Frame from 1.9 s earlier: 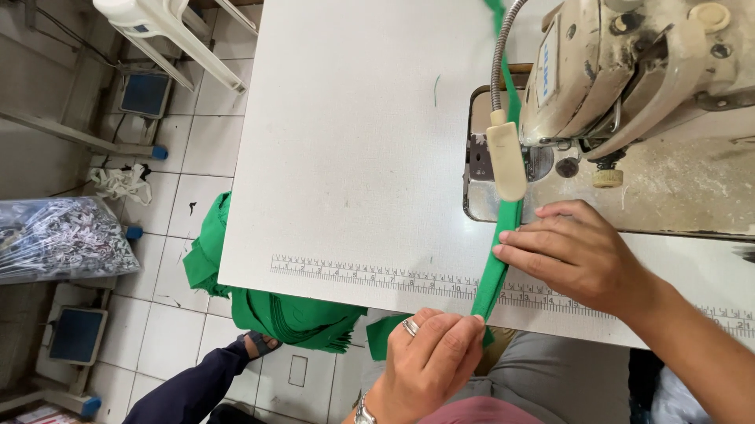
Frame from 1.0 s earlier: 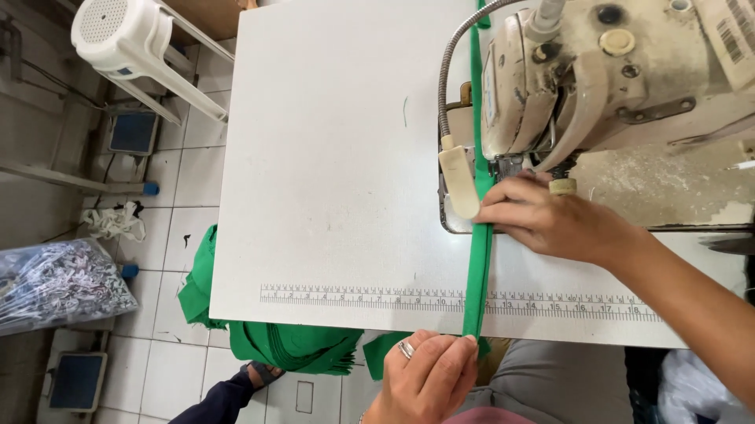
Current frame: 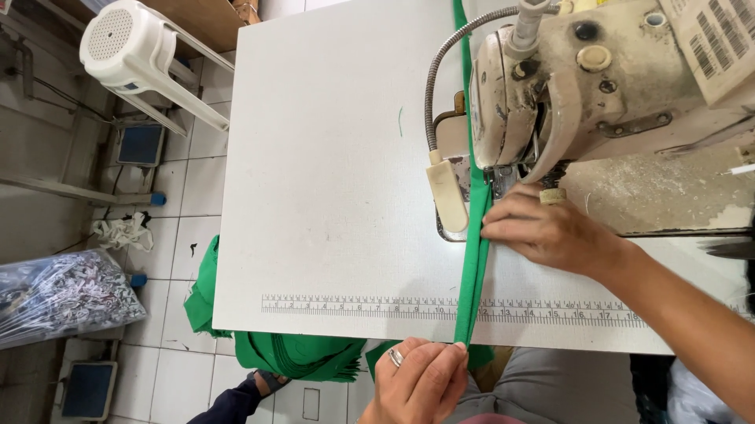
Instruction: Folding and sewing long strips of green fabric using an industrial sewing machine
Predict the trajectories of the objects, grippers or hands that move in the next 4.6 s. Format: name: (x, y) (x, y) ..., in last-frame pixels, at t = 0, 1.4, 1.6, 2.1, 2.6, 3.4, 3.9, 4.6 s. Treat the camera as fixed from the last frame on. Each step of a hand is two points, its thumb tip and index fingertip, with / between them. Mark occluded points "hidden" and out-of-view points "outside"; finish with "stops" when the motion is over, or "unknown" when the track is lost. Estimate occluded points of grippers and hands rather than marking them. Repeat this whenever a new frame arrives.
long green fabric strip: (475, 245) (475, 247) (477, 249) (475, 249) (482, 244) (479, 188) (474, 175) (478, 191)
left hand: (469, 356)/(460, 351) (472, 356)/(463, 351) (474, 357)/(465, 351) (469, 354)/(460, 347) (476, 354)/(469, 346) (483, 233)/(496, 224) (482, 216)/(497, 207) (470, 230)/(486, 221)
right hand: (490, 235)/(485, 236) (503, 218)/(478, 228) (491, 225)/(477, 228) (490, 234)/(477, 234) (498, 247)/(484, 245) (489, 267)/(489, 261) (488, 242)/(492, 245) (490, 231)/(491, 232)

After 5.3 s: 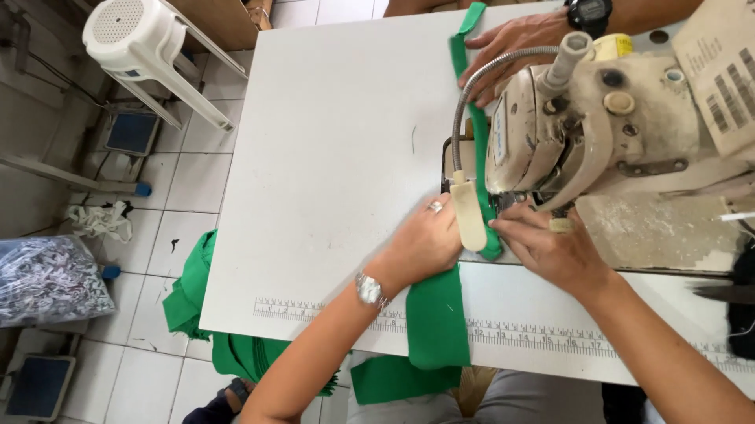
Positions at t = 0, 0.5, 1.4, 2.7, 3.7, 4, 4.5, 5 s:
long green fabric strip: (490, 236) (482, 266) (484, 262) (488, 264) (486, 269) (485, 270) (482, 279) (481, 285)
left hand: (462, 231)/(464, 225) (478, 301)/(479, 301) (477, 310)/(482, 298) (484, 314)/(491, 301) (493, 249)/(494, 234) (492, 242)/(491, 232) (489, 241)/(493, 233) (493, 234)/(494, 241)
right hand: (504, 226)/(495, 227) (491, 261)/(482, 251) (503, 301)/(498, 289) (498, 309)/(499, 298) (497, 314)/(486, 302) (497, 308)/(485, 297) (500, 286)/(490, 278) (500, 287)/(491, 280)

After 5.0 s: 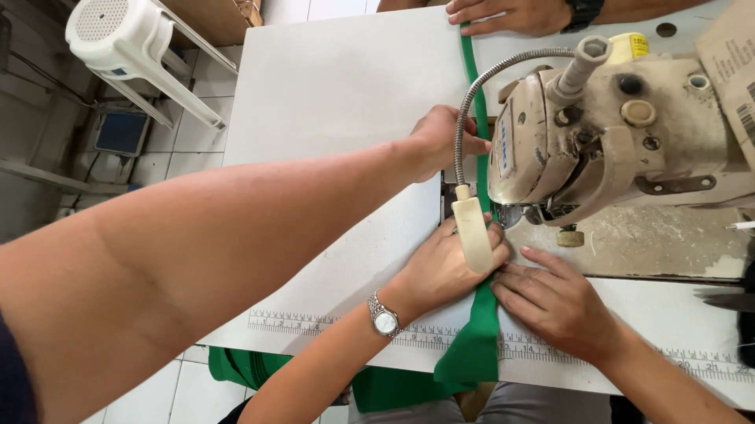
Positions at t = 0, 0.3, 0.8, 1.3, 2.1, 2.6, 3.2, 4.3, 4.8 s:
long green fabric strip: (485, 294) (486, 289) (492, 285) (492, 290) (489, 282) (498, 259) (488, 302) (455, 338) (451, 327)
left hand: (497, 241)/(498, 248) (495, 235)/(488, 235) (483, 235)/(485, 222) (488, 252)/(502, 243) (490, 195)/(502, 155) (450, 201)/(439, 192) outside/(459, 416) outside/(396, 407) outside/(389, 411)
right hand: (504, 296)/(495, 289) (504, 283)/(492, 279) (500, 270)/(496, 262) (502, 266)/(501, 264) (512, 233)/(502, 241) (525, 335)/(522, 287) outside outside outside

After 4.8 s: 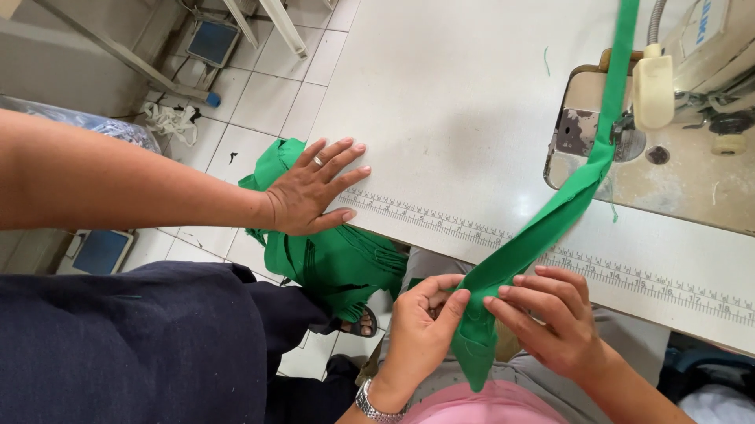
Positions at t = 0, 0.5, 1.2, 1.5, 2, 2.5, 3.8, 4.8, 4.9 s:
long green fabric strip: (566, 206) (561, 201) (555, 204) (561, 196) (572, 184) (581, 178) (583, 183) (593, 176) (593, 174)
left hand: (466, 292)/(469, 283) (459, 299)/(468, 287) (463, 302)/(473, 289) (490, 311)/(476, 291) (483, 287)/(483, 282) (490, 290)/(484, 284) (511, 298)/(504, 308) (503, 292)/(505, 304) (499, 286)/(500, 300)
right hand: (502, 307)/(489, 301) (509, 297)/(481, 298) (486, 281)/(495, 295) (495, 279)/(495, 296) (570, 214)/(572, 209) (557, 251)/(522, 240) (636, 186)/(612, 174) (573, 226)/(570, 224) (571, 230)/(563, 224)

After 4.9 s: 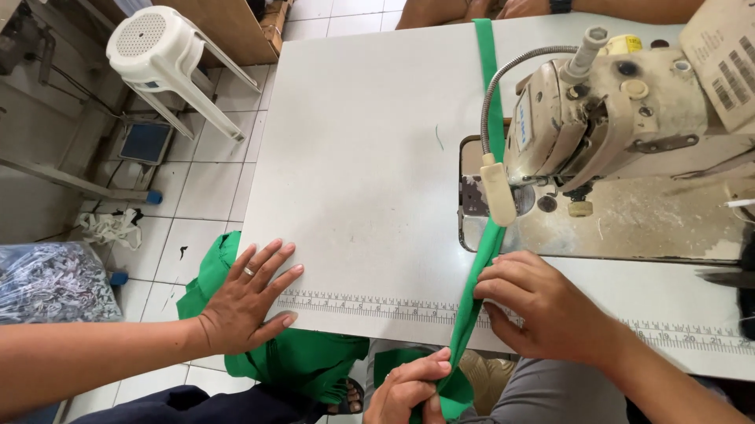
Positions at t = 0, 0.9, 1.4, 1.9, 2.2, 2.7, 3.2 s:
long green fabric strip: (488, 250) (492, 236) (489, 231) (484, 237) (481, 246) (486, 243) (493, 245)
left hand: (431, 381)/(437, 393) (437, 385)/(439, 394) (432, 392)/(434, 388) (426, 389)/(429, 385) (427, 389)/(430, 385) (427, 383)/(435, 404) (450, 394)/(447, 361)
right hand: (485, 303)/(477, 299) (475, 283)/(485, 289) (491, 275)/(471, 286) (478, 282)/(470, 281) (478, 317)/(461, 316) (479, 327)/(459, 315) (542, 233)/(515, 210)

